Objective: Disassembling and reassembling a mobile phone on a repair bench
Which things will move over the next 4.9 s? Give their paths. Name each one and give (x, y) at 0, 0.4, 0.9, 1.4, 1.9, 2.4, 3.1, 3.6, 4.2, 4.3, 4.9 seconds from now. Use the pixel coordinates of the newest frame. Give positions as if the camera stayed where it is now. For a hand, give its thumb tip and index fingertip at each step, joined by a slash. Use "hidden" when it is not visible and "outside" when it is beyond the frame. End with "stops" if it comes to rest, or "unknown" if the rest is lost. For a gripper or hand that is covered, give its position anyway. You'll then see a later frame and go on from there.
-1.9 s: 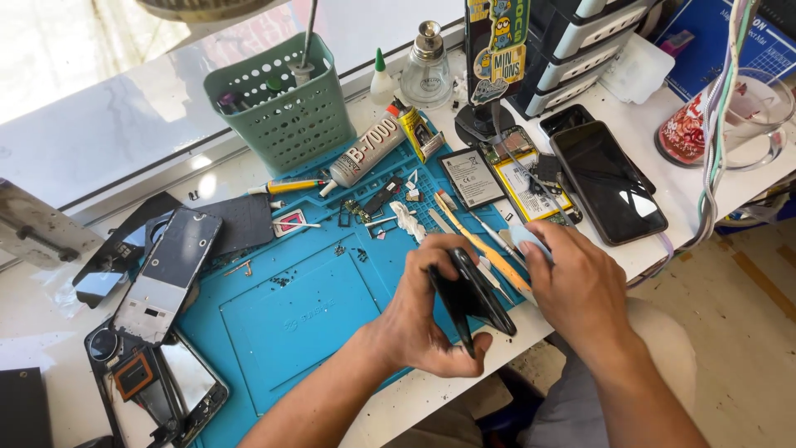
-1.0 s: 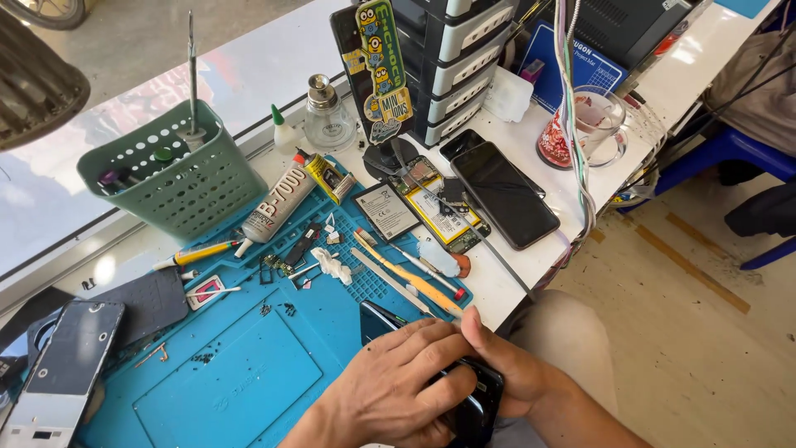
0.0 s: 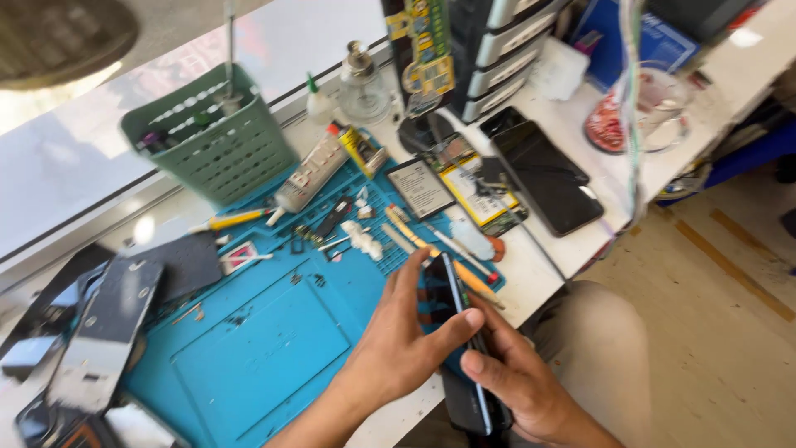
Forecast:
black phone body: (473, 355) (463, 342) (464, 342) (468, 340) (506, 364) (526, 374) (510, 357) (429, 380) (418, 371) (421, 368) (414, 336)
dark phone back cover: (453, 339) (426, 350) (404, 370) (376, 362) (366, 350) (381, 353) (364, 315) (400, 303) (395, 287) (397, 289) (443, 286)
left hand: (474, 312)/(429, 248) (436, 310)/(437, 254) (415, 304)/(436, 254) (403, 298)/(440, 261) (397, 320)/(451, 304) (411, 329)/(462, 316) (358, 283)/(418, 235) (382, 284)/(425, 239) (354, 265)/(366, 256) (354, 269)/(343, 259) (365, 273)/(385, 254)
right hand: (469, 356)/(449, 288) (467, 352)/(453, 294) (471, 358)/(451, 301) (482, 356)/(453, 304) (543, 381)/(491, 331) (569, 381)/(498, 350) (543, 363)/(489, 320) (421, 321)/(404, 298) (446, 369)/(440, 303) (446, 368)/(448, 309) (518, 332)/(503, 323)

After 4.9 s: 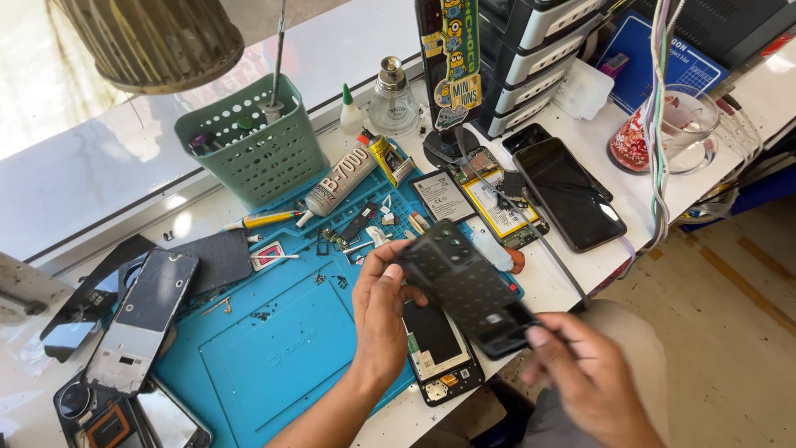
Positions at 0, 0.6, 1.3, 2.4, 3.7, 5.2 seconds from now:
black phone body: (434, 339) (434, 339) (434, 339) (428, 332) (445, 342) (408, 324)
dark phone back cover: (465, 287) (765, 235) (696, 184) hidden hidden hidden
left hand: (392, 270)/(411, 253) (395, 265)/(403, 241) (397, 266)/(401, 241) (392, 260)/(392, 234) (428, 379)/(444, 302) (431, 360)/(415, 289)
right hand: (537, 337)/(522, 329) (772, 303)/(782, 292) (711, 224)/(717, 219) (440, 388)/(448, 314) (456, 385)/(477, 293) (540, 288)/(517, 280)

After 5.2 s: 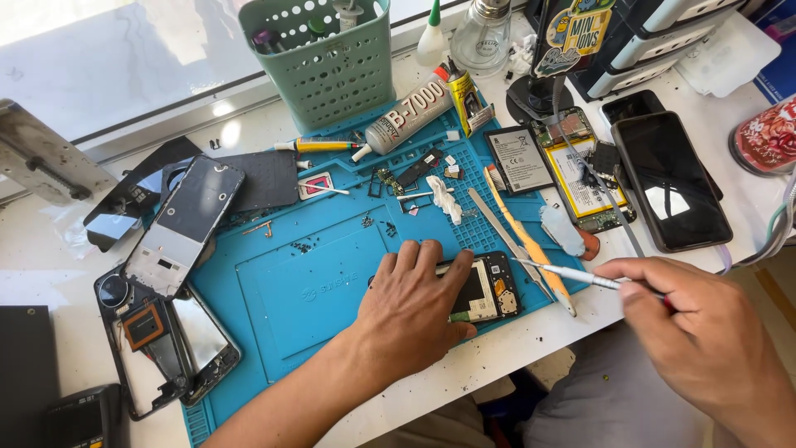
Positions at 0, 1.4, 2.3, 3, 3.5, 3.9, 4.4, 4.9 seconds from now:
silver screwdriver with red cap: (587, 277) (521, 250) (530, 254) (558, 251) (571, 259) (567, 264) hidden hidden
left hand: (472, 333)/(470, 256) (492, 319)/(475, 266) (495, 297)/(481, 266) (498, 259)/(512, 255) (501, 258)/(495, 256) (495, 231)/(478, 238) (385, 199)/(389, 218) (436, 224)/(426, 233)
right hand: (630, 287)/(598, 271) (518, 263)/(504, 228) (545, 262)/(489, 224) (538, 257)/(542, 245) (559, 266)/(556, 248) (548, 271)/(549, 255) (524, 270)/(542, 273) (522, 270)/(532, 267)

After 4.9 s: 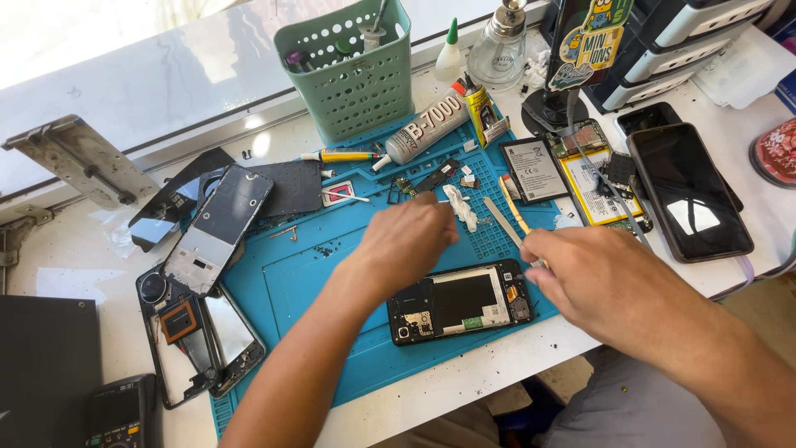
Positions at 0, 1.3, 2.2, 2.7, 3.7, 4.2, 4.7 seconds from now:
silver screwdriver with red cap: hidden hidden (711, 329) (605, 312) (620, 304) (679, 294) (670, 300)
left hand: (453, 232)/(443, 240) (516, 276)/(518, 272) (488, 266)/(481, 266) (493, 278)/(492, 265) (520, 291)/(527, 271) (546, 283)/(552, 273) (539, 285)/(545, 273)
right hand: (536, 277)/(547, 274) (558, 277)/(569, 272) (596, 308)/(593, 300) (655, 351)/(645, 323) outside unknown

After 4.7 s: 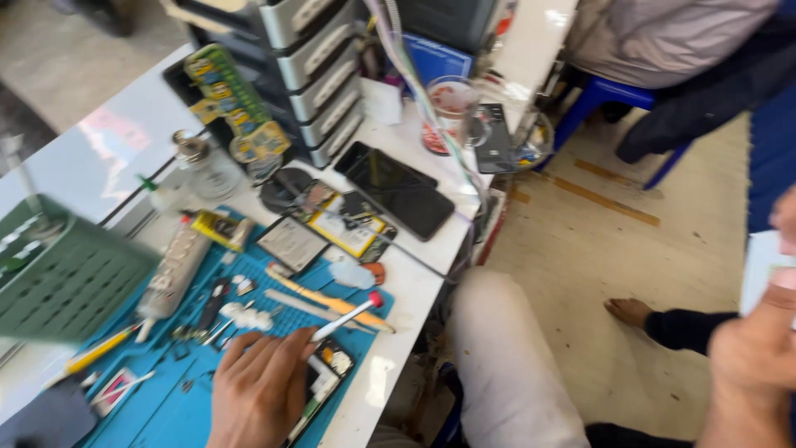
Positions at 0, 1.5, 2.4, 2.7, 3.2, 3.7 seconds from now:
silver screwdriver with red cap: (341, 321) (289, 308) (256, 273) (261, 288) stops
white Zevan padded sleeve: hidden (565, 288) (579, 270) (547, 285) (522, 293) (546, 288)
black replacement phone screen: hidden (530, 274) (522, 278) (491, 296) (457, 310) (430, 298)
left hand: (314, 345)/(316, 331) (280, 333)/(279, 340) (266, 298)/(258, 300) (321, 292)/(304, 304) (435, 333)/(433, 347) (399, 310)/(414, 312)

